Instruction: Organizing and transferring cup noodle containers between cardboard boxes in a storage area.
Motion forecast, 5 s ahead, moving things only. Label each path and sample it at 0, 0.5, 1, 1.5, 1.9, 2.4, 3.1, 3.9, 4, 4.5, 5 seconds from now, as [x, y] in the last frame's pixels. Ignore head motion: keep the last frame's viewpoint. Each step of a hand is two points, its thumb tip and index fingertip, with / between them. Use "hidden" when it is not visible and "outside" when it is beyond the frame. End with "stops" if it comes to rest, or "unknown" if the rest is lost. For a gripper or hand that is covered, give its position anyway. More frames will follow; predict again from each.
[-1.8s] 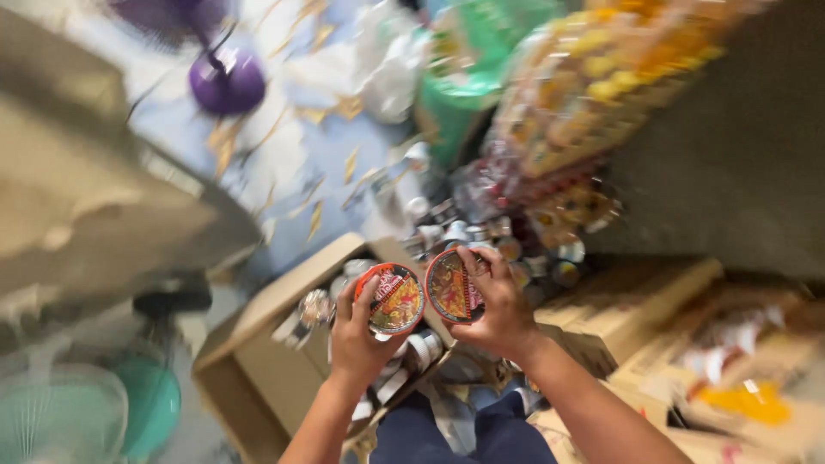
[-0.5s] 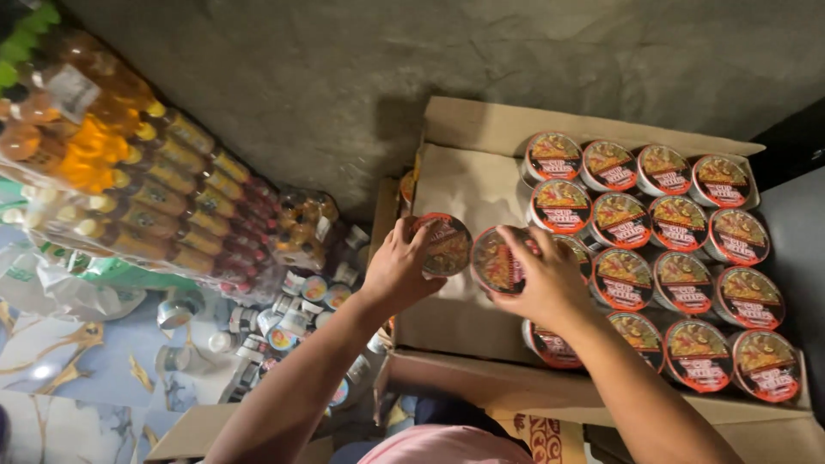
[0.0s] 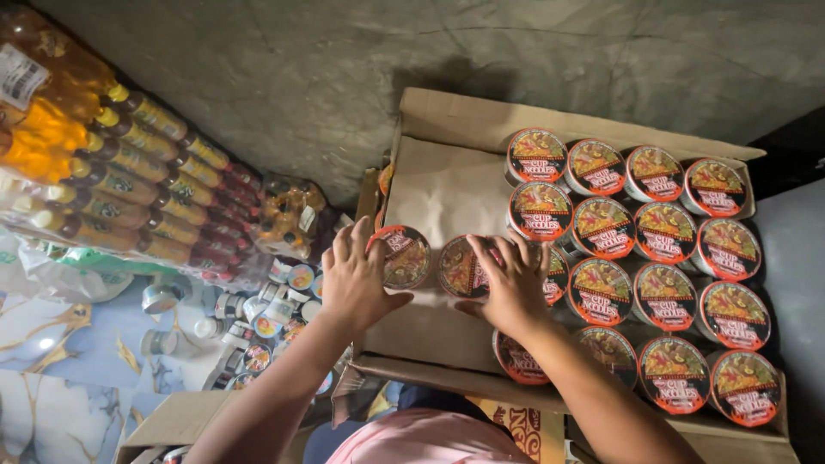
red-rimmed noodle cup: [469, 268] [489, 268] [490, 233] [483, 211] [438, 157] [417, 137] stops
red-rimmed noodle cup: [398, 258] [404, 259] [404, 259] [404, 259] [404, 259] [404, 259] [404, 259] [410, 249] [412, 250] [411, 205] [407, 195]
left hand: [408, 297]/[379, 237] [464, 311]/[478, 230] [445, 227]/[472, 195] [463, 245]/[461, 200] [415, 191]/[416, 170] [404, 175]/[408, 157] [395, 228]/[379, 193] [397, 274]/[373, 234] [403, 288]/[398, 211] [432, 232]/[392, 204] [414, 228]/[391, 199]
right hand: [457, 311]/[470, 236] [476, 309]/[501, 234] [489, 270]/[514, 223] [483, 257]/[498, 218] [441, 217]/[451, 184] [431, 187]/[438, 162] [443, 216]/[438, 191] [453, 240]/[451, 212] [454, 254]/[446, 225] [444, 218]/[436, 195] [437, 195]/[429, 178]

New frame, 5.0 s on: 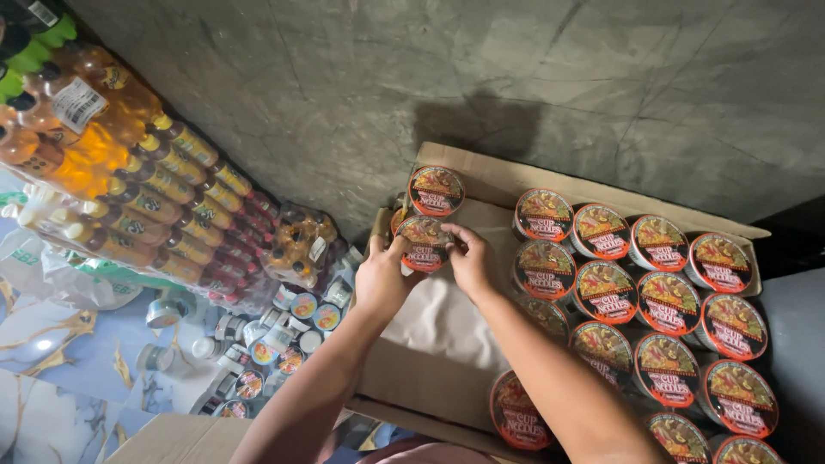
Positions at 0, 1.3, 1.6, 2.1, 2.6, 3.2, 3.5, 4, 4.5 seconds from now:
red-rimmed noodle cup: [423, 244] [421, 323] stops
left hand: [425, 276]/[407, 245] [363, 326]/[353, 318] [300, 416]/[289, 415] outside outside outside outside outside outside
right hand: [450, 244]/[444, 227] [365, 316]/[349, 299] [286, 423]/[264, 410] outside outside outside outside outside outside

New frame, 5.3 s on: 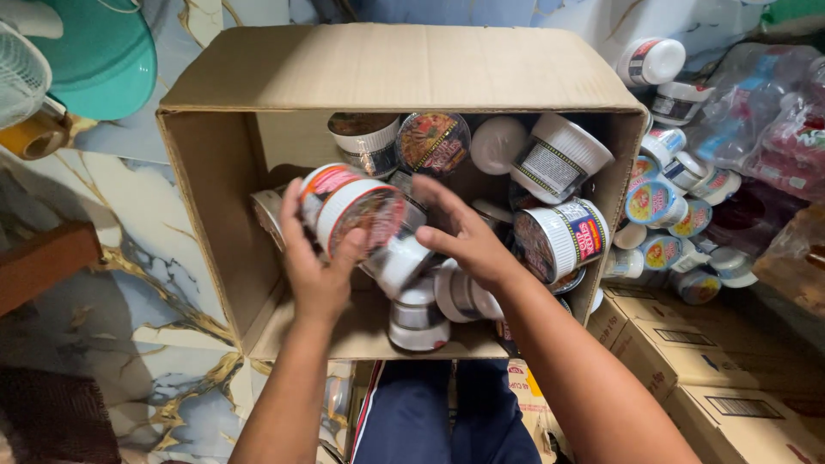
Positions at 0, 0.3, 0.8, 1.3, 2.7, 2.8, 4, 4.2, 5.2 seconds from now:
red-rimmed noodle cup: hidden hidden [439, 293] [423, 223] outside outside outside outside hidden
red-rimmed noodle cup: [353, 213] [457, 224] [482, 231] [450, 267] outside hidden outside outside outside
blue-lidded noodle cup: [397, 262] [336, 211] [336, 211] [336, 211] [336, 211] hidden hidden hidden hidden
left hand: [358, 232]/[299, 182] [422, 267]/[388, 201] [420, 246]/[410, 238] [465, 304]/[480, 271] [746, 439]/[757, 400] outside outside outside outside
right hand: [421, 236]/[417, 182] [476, 210]/[458, 168] [503, 216]/[492, 176] [458, 255]/[459, 215] outside outside outside outside outside

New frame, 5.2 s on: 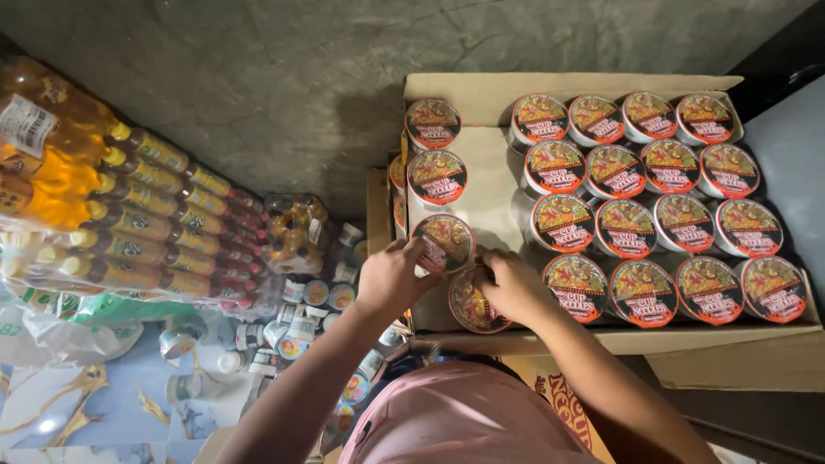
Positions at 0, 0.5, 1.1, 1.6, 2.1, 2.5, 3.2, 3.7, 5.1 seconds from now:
red-rimmed noodle cup: [480, 300] [498, 304] [489, 299] [468, 300] [454, 296] [453, 298] [436, 300] [452, 297] [452, 297]
red-rimmed noodle cup: [539, 120] [539, 120] [539, 120] [539, 120] [539, 120] [539, 120] [539, 120] [539, 120] [490, 120]
left hand: [440, 281]/[422, 245] [440, 278]/[443, 259] [443, 268]/[430, 227] [438, 276]/[425, 230] [437, 291]/[436, 279] [438, 287]/[436, 280] [423, 254]/[409, 249] [480, 208]/[477, 191] [469, 137]/[462, 141]
right hand: [475, 276]/[480, 258] [477, 261]/[481, 238] [498, 298]/[489, 264] [487, 297]/[488, 273] [488, 292]/[489, 292] [484, 296]/[486, 298] [458, 286]/[454, 267] [539, 192]/[550, 156] [501, 159]/[492, 149]

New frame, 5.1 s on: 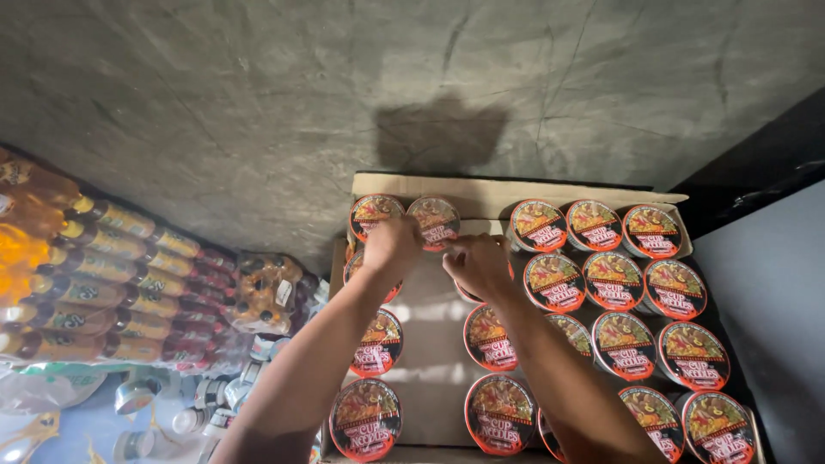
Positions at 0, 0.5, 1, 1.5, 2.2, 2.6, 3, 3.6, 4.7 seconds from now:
red-rimmed noodle cup: [474, 281] [474, 281] [474, 281] [455, 275] [423, 279] [426, 277] [435, 267] stops
red-rimmed noodle cup: [491, 338] [491, 338] [491, 338] [491, 338] [491, 338] [491, 338] [475, 335] [448, 333] [444, 331]
red-rimmed noodle cup: [500, 414] [500, 414] [500, 414] [500, 414] [500, 414] [500, 414] [500, 414] [500, 414] [495, 396]
left hand: [420, 234]/[414, 236] [390, 245]/[390, 219] [386, 239]/[391, 222] [435, 286]/[439, 255] [415, 296]/[410, 267] [426, 312]/[421, 264] [429, 315]/[421, 264] [439, 372]/[435, 324] [473, 430]/[480, 374]
right hand: [446, 259]/[440, 248] [421, 256]/[430, 202] [411, 253]/[432, 221] [476, 265]/[473, 246] [454, 278]/[455, 269] [457, 277]/[460, 263] [476, 314]/[484, 287] [473, 316]/[475, 306] [503, 384]/[500, 352]

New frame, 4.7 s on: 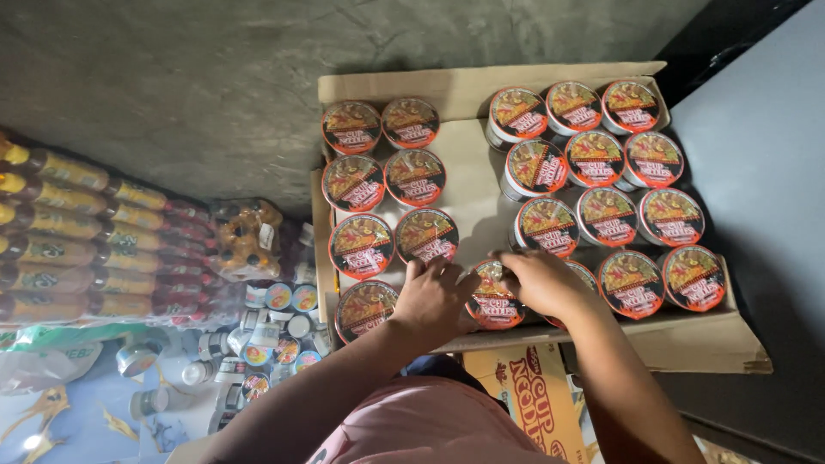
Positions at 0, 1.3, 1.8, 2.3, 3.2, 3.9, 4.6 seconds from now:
red-rimmed noodle cup: [494, 295] [441, 307] [445, 305] [442, 314] stops
red-rimmed noodle cup: [517, 115] [517, 115] [517, 115] [517, 115] [500, 113] [464, 116] [470, 121]
left hand: [476, 330]/[476, 278] [418, 340]/[422, 296] [424, 341]/[421, 294] [484, 257]/[469, 237] [514, 143]/[481, 124] [479, 148]/[452, 128] [503, 179]/[488, 155]
right hand: [499, 284]/[492, 256] [450, 282]/[454, 271] [451, 276]/[454, 264] [526, 183]/[528, 174] [512, 132]/[520, 123] [483, 134]/[483, 128] [522, 144]/[526, 129]

